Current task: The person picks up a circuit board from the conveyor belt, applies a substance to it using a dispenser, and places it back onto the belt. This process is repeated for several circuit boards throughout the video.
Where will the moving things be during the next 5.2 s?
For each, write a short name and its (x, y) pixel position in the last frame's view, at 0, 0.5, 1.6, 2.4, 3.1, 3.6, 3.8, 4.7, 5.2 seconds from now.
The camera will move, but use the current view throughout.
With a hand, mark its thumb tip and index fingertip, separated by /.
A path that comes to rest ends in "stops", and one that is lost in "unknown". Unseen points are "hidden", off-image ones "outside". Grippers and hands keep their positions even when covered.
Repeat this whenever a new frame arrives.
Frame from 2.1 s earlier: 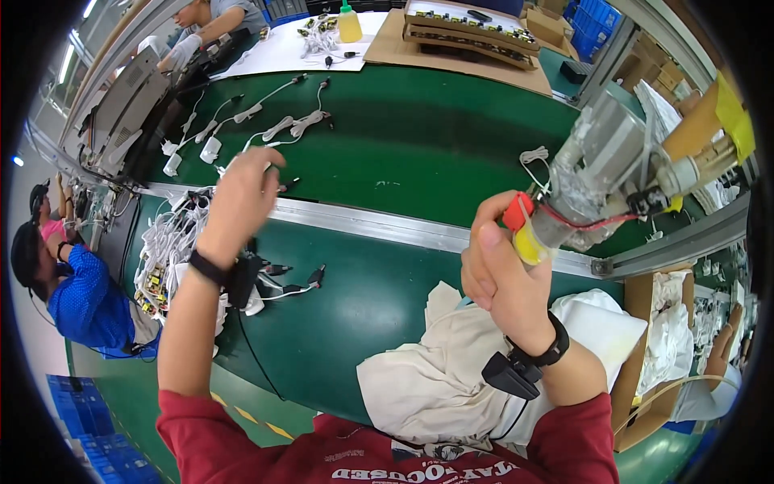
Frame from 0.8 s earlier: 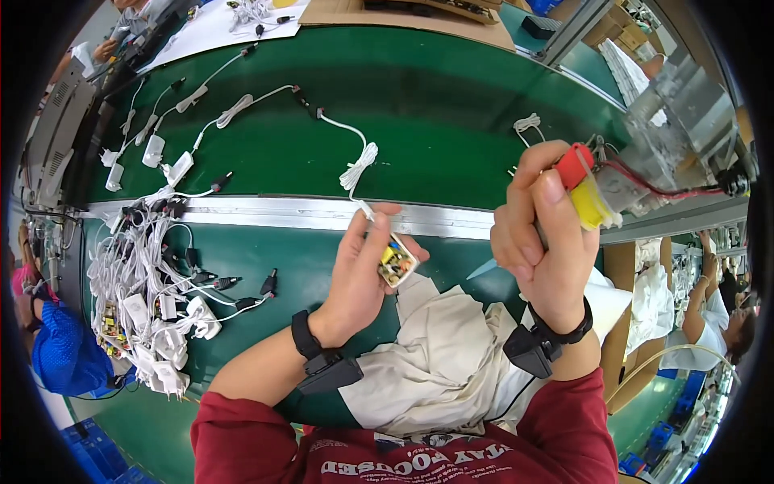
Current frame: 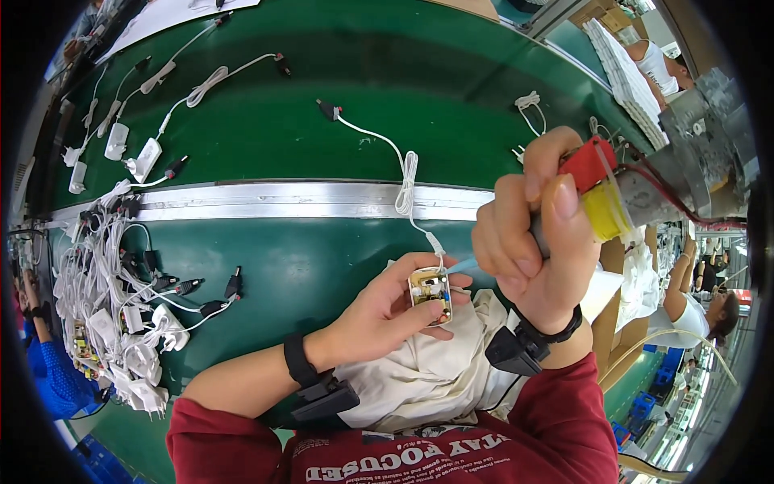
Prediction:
glue dispenser with red switch and blue nozzle: (635, 194) (631, 188) (595, 175) (576, 186) (577, 207) (568, 231) (575, 216) (538, 168) (526, 171)
white adapter with exposed circuit board and cable: (429, 295) (429, 292) (408, 259) hidden hidden (444, 139) stops
white adapter with exposed circuit board and cable: (145, 159) (145, 159) (145, 159) (145, 159) (145, 159) (238, 135) (359, 222) (386, 268) (372, 241)
left hand: (440, 308)/(452, 261) (438, 304)/(451, 260) (412, 260)/(427, 229) unknown
right hand: (572, 162)/(537, 181) (571, 159)/(532, 169) (552, 164)/(515, 178) (532, 200)/(492, 176) (517, 217)/(469, 198) (469, 235)/(443, 210) (496, 199)/(460, 189) (479, 150)/(461, 170) (466, 157)/(455, 168)

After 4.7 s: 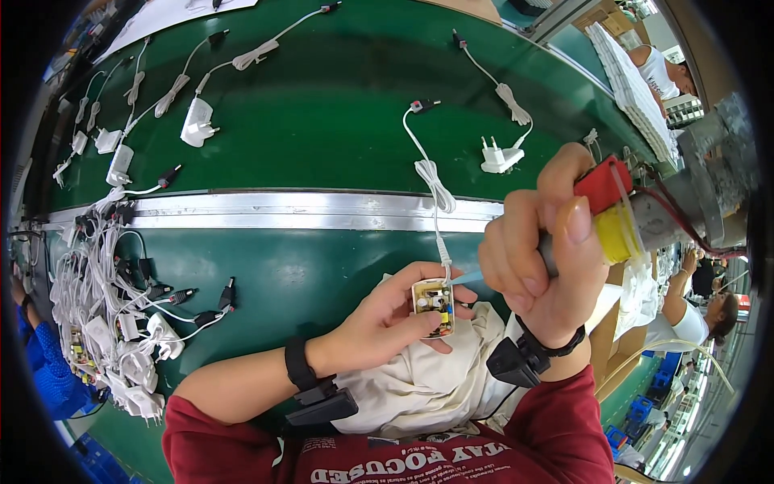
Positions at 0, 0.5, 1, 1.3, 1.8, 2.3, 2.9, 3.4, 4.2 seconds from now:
glue dispenser with red switch and blue nozzle: (647, 218) (634, 220) (612, 199) (603, 197) (587, 182) (581, 163) (557, 175) (537, 171) (541, 143)
white adapter with exposed circuit board and cable: (433, 307) (417, 275) (414, 261) (422, 254) (425, 247) (422, 233) (423, 143) (434, 125) (434, 125)
white adapter with exposed circuit board and cable: (197, 122) (197, 122) (197, 122) (197, 122) (197, 122) (197, 122) (197, 122) (338, 101) (401, 252)
left hand: (438, 318)/(458, 274) (419, 281)/(434, 244) (414, 270)/(429, 236) (415, 259)/(433, 229) (418, 248)/(436, 222) (412, 231)/(429, 212) (424, 163)/(423, 129) (316, 110)/(294, 89) (409, 267)/(414, 231)
right hand: (591, 187)/(548, 204) (572, 194)/(538, 200) (551, 202)/(518, 198) (545, 199)/(514, 197) (540, 185)/(497, 167) (545, 155)/(487, 146) (516, 171)/(464, 159) (476, 165)/(442, 156) (490, 126)/(462, 135)

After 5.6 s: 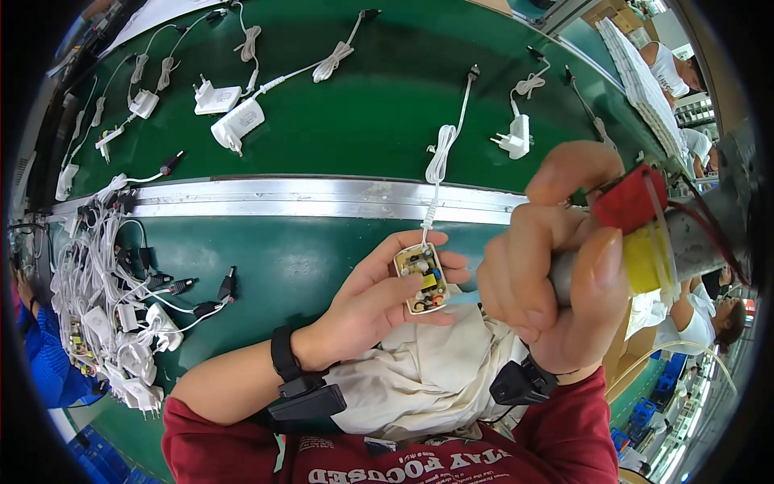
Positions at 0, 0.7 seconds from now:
glue dispenser with red switch and blue nozzle: (680, 242) (667, 226)
left hand: (419, 278)/(441, 238) (412, 262)/(446, 230)
right hand: (617, 241)/(553, 215) (600, 226)/(522, 196)

